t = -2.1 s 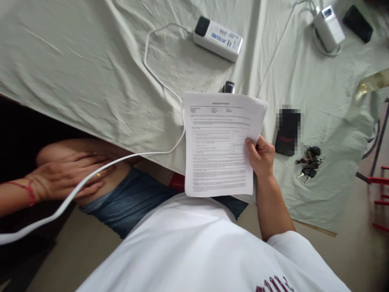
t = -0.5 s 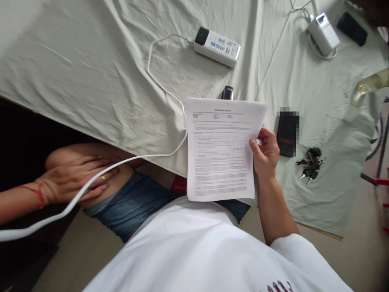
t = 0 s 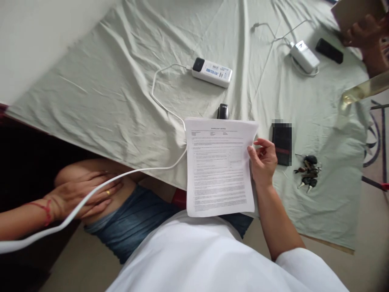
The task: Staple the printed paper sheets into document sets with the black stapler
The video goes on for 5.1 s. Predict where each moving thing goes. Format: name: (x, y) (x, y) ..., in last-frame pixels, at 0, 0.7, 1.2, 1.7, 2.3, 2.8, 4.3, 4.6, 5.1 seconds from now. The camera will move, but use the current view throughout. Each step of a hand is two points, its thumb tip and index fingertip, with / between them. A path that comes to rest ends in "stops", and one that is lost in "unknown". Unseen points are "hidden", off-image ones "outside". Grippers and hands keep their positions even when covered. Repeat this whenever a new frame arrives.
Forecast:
right hand: (249, 146)/(256, 141) (245, 146)/(248, 143) (253, 155)/(253, 159) (248, 158)/(247, 158) (241, 157)/(242, 154) (240, 154)/(243, 151) unknown

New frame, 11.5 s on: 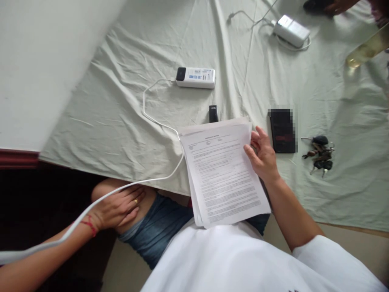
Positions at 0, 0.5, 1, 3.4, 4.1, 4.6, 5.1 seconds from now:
stack of printed paper sheets: (224, 173) (224, 171) (227, 170) (229, 208) (248, 199) stops
right hand: (245, 147)/(254, 127) (237, 163)/(235, 163) (240, 162)/(242, 160) (258, 213)/(252, 205) (250, 147)/(242, 141) (238, 155)/(229, 144) (235, 153)/(226, 148)

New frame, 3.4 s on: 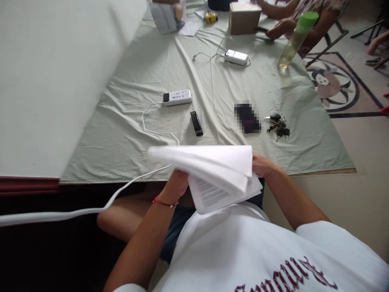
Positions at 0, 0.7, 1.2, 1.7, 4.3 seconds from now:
stack of printed paper sheets: (216, 172) (230, 165) (229, 166) (229, 168) (223, 162)
right hand: (234, 166)/(233, 168) (218, 125)/(214, 125) (212, 132)/(206, 129) (210, 133)/(205, 134) (210, 132)/(200, 122)

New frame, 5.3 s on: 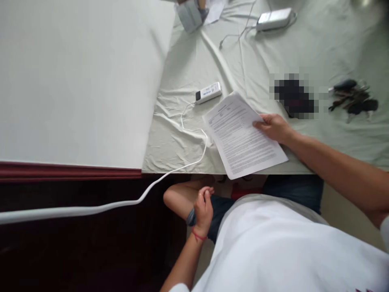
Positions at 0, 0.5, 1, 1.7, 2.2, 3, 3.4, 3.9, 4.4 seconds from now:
stack of printed paper sheets: (243, 136) (245, 135) (247, 133) (249, 134) (250, 134) (251, 135) (252, 134) (252, 141) (251, 137)
left hand: (209, 190)/(210, 188) (218, 216)/(217, 217) (214, 221)/(216, 220) (212, 225)/(217, 219) (211, 226)/(217, 217) (212, 225)/(218, 216) (212, 224)/(218, 216) (221, 196)/(226, 198) (204, 132)/(203, 128)

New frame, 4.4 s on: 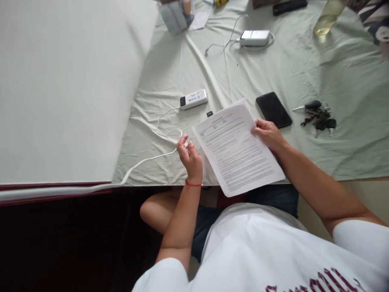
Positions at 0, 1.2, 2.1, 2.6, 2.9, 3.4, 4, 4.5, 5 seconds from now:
stack of printed paper sheets: (238, 148) (232, 137) (223, 140) (224, 140) (230, 137) (226, 140) (224, 146) (222, 144) (218, 139)
left hand: (190, 142)/(189, 137) (210, 126)/(211, 126) (199, 127)/(200, 124) (200, 127)/(200, 124) (198, 122)/(202, 125) (196, 120)/(204, 123) (206, 129)/(208, 127) (206, 127)/(207, 126) (199, 123)/(197, 120)
right hand: (252, 133)/(255, 131) (250, 124)/(258, 121) (250, 124)/(252, 125) (250, 125)/(253, 123) (256, 120)/(259, 116) (251, 123)/(253, 121) (268, 116)/(287, 96) (267, 114)/(282, 101) (255, 111)/(244, 109)

